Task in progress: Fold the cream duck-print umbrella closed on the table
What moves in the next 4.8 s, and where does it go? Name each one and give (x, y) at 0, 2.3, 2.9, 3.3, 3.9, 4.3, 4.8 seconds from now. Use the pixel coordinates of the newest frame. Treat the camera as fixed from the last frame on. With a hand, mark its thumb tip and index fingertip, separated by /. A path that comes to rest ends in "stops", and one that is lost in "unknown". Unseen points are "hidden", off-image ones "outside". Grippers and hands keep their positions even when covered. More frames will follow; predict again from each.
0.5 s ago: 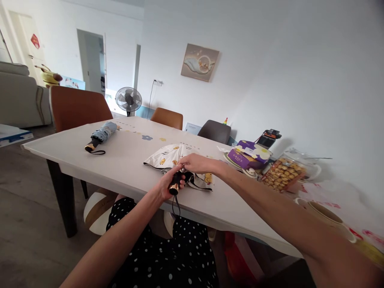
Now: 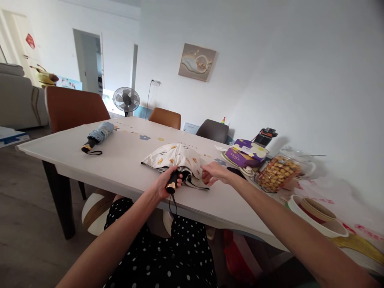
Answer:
right hand: (198, 166)/(202, 172) (181, 168)/(175, 166) (188, 171)/(186, 160) (206, 161)/(209, 153) (200, 168)/(203, 173) (199, 148)/(199, 149) (180, 126)/(183, 131)

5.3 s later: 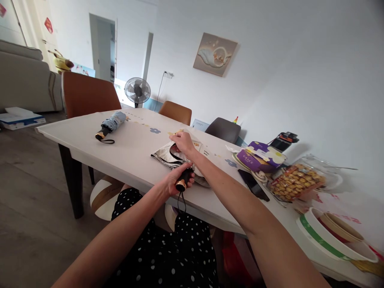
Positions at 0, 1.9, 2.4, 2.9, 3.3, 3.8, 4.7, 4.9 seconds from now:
cream duck-print umbrella: (184, 158) (216, 161) (212, 160) (202, 155) (196, 156) (196, 156) (199, 154) (201, 155)
left hand: (191, 163)/(192, 169) (211, 174)/(210, 185) (213, 174)/(207, 181) (199, 166)/(197, 172) (194, 165)/(195, 169) (194, 164)/(194, 170) (195, 165)/(195, 170) (197, 166)/(197, 171)

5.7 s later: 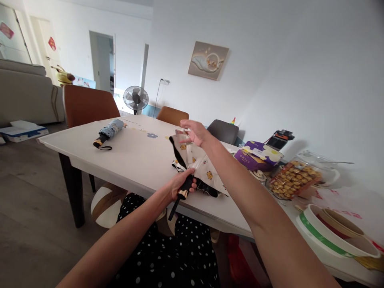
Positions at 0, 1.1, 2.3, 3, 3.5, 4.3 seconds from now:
cream duck-print umbrella: (192, 161) (191, 161) (183, 158) (190, 156) (183, 159) (180, 160)
left hand: (195, 169)/(194, 175) (189, 165)/(190, 173) (182, 163)/(183, 169) (186, 165)/(188, 170) (192, 166)/(189, 171) (186, 166)/(187, 172)
right hand: (181, 124)/(183, 123) (223, 166)/(221, 170) (212, 169)/(212, 162) (227, 143)/(227, 147) (187, 130)/(187, 132) (172, 137)/(173, 140)

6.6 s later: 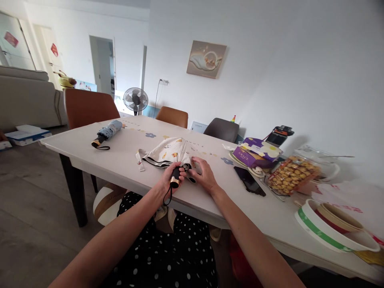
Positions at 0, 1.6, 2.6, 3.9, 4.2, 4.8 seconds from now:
cream duck-print umbrella: (173, 154) (182, 154) (178, 156) (179, 157) (182, 153) (194, 155)
left hand: (181, 164)/(179, 167) (184, 165)/(181, 169) (184, 162)/(186, 169) (186, 166)/(186, 170) (185, 165)/(183, 172) (195, 171)/(199, 178)
right hand: (190, 170)/(191, 160) (216, 145)/(213, 141) (159, 151)/(162, 154) (198, 155)/(199, 156) unknown

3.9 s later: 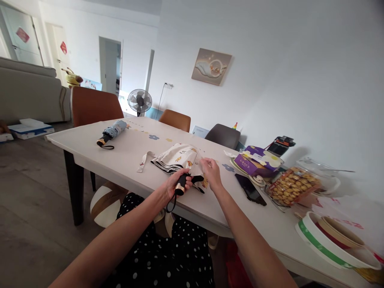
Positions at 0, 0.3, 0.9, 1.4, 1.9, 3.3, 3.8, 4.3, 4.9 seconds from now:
cream duck-print umbrella: (182, 161) (187, 158) (198, 160) (194, 160) (191, 160) (191, 160) (186, 160) (187, 162) (190, 162)
left hand: (189, 170)/(189, 175) (189, 169)/(186, 176) (199, 176)/(202, 184) (195, 173)/(195, 177) (189, 170)/(188, 173) (188, 170)/(189, 174) (187, 171)/(192, 174) (191, 168)/(192, 176) (188, 167)/(192, 175)

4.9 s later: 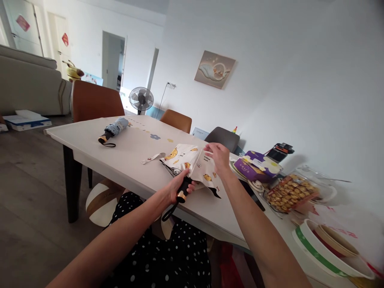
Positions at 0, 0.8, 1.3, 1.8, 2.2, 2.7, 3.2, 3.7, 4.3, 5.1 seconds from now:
right hand: (210, 144)/(208, 145) (209, 171)/(212, 174) (215, 169)/(214, 168) (216, 169)/(214, 167) (216, 169)/(214, 167) (217, 168)/(217, 165) (219, 153)/(219, 152) (196, 139)/(197, 141) (195, 136)/(198, 139) (196, 131)/(194, 134)

